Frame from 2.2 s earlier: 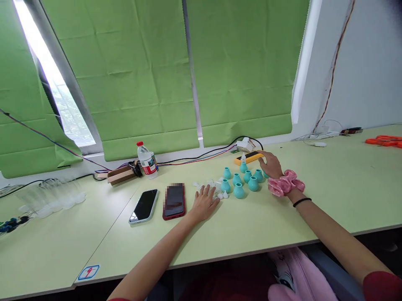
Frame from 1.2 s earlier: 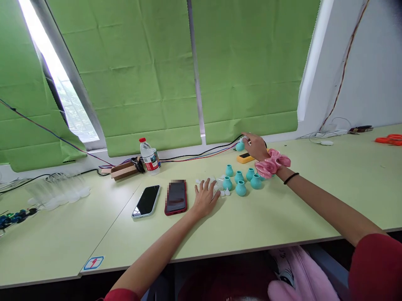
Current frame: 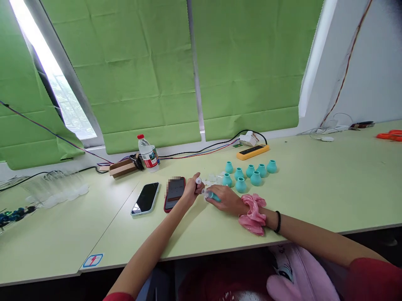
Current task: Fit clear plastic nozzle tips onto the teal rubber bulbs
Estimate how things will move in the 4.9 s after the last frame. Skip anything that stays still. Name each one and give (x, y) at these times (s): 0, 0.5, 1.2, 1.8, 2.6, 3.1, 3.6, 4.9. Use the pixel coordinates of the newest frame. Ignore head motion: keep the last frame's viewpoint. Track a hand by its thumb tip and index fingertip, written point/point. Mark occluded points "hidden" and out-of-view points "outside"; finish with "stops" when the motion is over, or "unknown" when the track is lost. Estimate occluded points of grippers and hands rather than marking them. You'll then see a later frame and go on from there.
teal rubber bulb: (215, 197) (220, 190) (219, 191) (217, 184) (219, 185) (216, 191) (217, 191) (241, 154)
clear plastic nozzle tip: (207, 195) (214, 182) (212, 183) (210, 181) (208, 184) (207, 189) (202, 186) hidden
left hand: (201, 173)/(198, 185) (207, 182)/(209, 182) (212, 181)/(213, 186) (207, 184)/(208, 187) (205, 184)/(208, 186) (211, 179)/(204, 191) (204, 173)/(202, 188) (254, 230)/(267, 216)
right hand: (206, 198)/(205, 194) (215, 181)/(213, 185) (216, 180)/(216, 187) (214, 183)/(212, 178) (212, 187)/(213, 183) (207, 194)/(209, 193) (210, 193)/(209, 188) (237, 148)/(240, 150)

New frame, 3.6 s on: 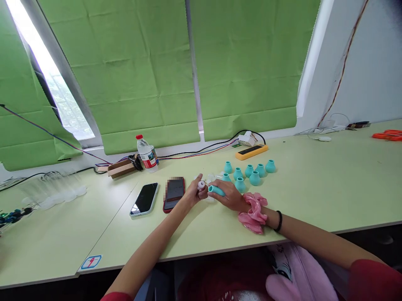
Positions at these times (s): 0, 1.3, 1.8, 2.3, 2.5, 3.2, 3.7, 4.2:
teal rubber bulb: (216, 191) (240, 153) (240, 159) (240, 165) stops
left hand: (203, 173)/(201, 188) (253, 230)/(265, 216) (213, 171)/(216, 169) (209, 173)/(210, 175) (209, 178)/(212, 178) (204, 189)/(212, 179) (206, 188)/(210, 176) (209, 189)/(210, 174)
right hand: (209, 193)/(208, 188) (236, 148)/(238, 149) unknown

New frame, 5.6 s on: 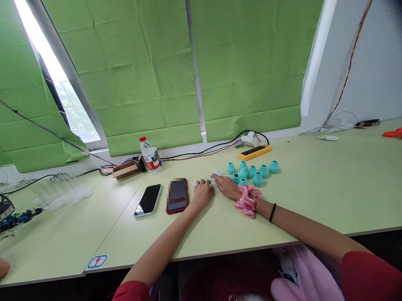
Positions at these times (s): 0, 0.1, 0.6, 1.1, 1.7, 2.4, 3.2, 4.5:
left hand: (210, 189)/(210, 184) (211, 188)/(211, 185) (212, 188)/(212, 187) (209, 178)/(209, 179) (216, 182)/(216, 183) (212, 180)/(213, 180) (213, 179)/(213, 178) (214, 185)/(217, 177)
right hand: (216, 180)/(210, 177) (217, 180)/(211, 178) (223, 195)/(219, 193) (217, 184)/(212, 178) (216, 179)/(216, 173) (215, 183)/(214, 177) stops

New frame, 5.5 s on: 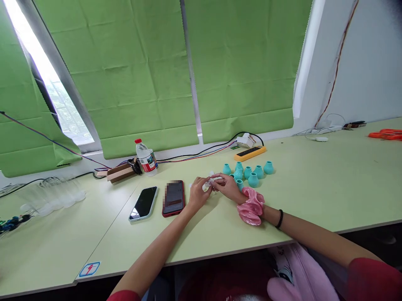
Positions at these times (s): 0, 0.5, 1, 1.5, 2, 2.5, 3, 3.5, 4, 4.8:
teal rubber bulb: (239, 185) (239, 185) (239, 185) (239, 185) (225, 178) (201, 184) (203, 189) (206, 192) (207, 192) (202, 188)
clear plastic nozzle tip: (210, 182) (212, 181) (211, 183) (227, 163) (228, 161) (213, 180) (214, 187) (215, 188) (217, 189) (212, 184)
left hand: (211, 186)/(212, 179) (211, 187)/(212, 181) (212, 187)/(213, 181) (234, 190)/(230, 179) (226, 181)/(224, 175) (209, 187)/(208, 180) (213, 194)/(209, 187) (213, 195)/(212, 186) (216, 194)/(215, 187) (210, 188)/(209, 184)
right hand: (212, 183)/(211, 178) (212, 184)/(211, 179) (211, 184)/(210, 180) (226, 164)/(225, 160) (228, 159)/(229, 154) (217, 185)/(213, 176) (215, 192)/(214, 194) (215, 189)/(217, 194) (215, 186)/(216, 192) (226, 188)/(221, 184)

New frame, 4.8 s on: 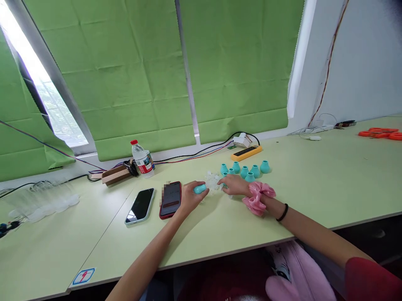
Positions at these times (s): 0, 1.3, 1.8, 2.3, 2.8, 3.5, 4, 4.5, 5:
teal rubber bulb: (200, 189) (198, 187) (199, 189) (199, 189) (211, 190) hidden hidden hidden (289, 167)
clear plastic nozzle tip: (209, 185) (209, 184) (209, 185) (210, 185) (216, 180) hidden hidden hidden (291, 158)
clear plastic cap: hidden (213, 182) (213, 183) (213, 183) (218, 177) (284, 150) (287, 152) (289, 153) (292, 155)
left hand: (208, 189)/(207, 185) (209, 188)/(207, 185) (210, 189)/(207, 185) (211, 190)/(208, 185) (210, 186)/(213, 183) (200, 190)/(205, 190) (202, 202)/(208, 199) stops
right hand: (224, 188)/(218, 184) (218, 184)/(215, 182) (217, 183)/(215, 184) (217, 183)/(215, 184) (221, 169)/(223, 173) (281, 150)/(282, 149) (282, 153)/(287, 149) unknown

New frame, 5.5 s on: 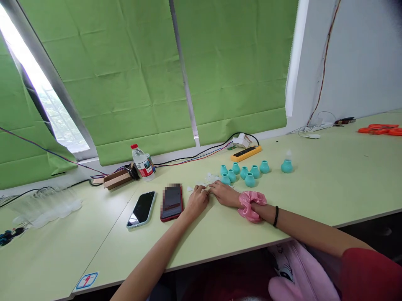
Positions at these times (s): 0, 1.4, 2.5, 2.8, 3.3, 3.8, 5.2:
clear plastic nozzle tip: hidden (217, 192) (213, 193) (212, 193) (207, 191) (207, 189) (201, 186)
left hand: (207, 196)/(210, 196) (207, 195)/(210, 190) (209, 192)/(211, 191) (210, 192)/(211, 192) (207, 186)/(207, 188) (208, 187)/(208, 183) (204, 183)/(205, 181)

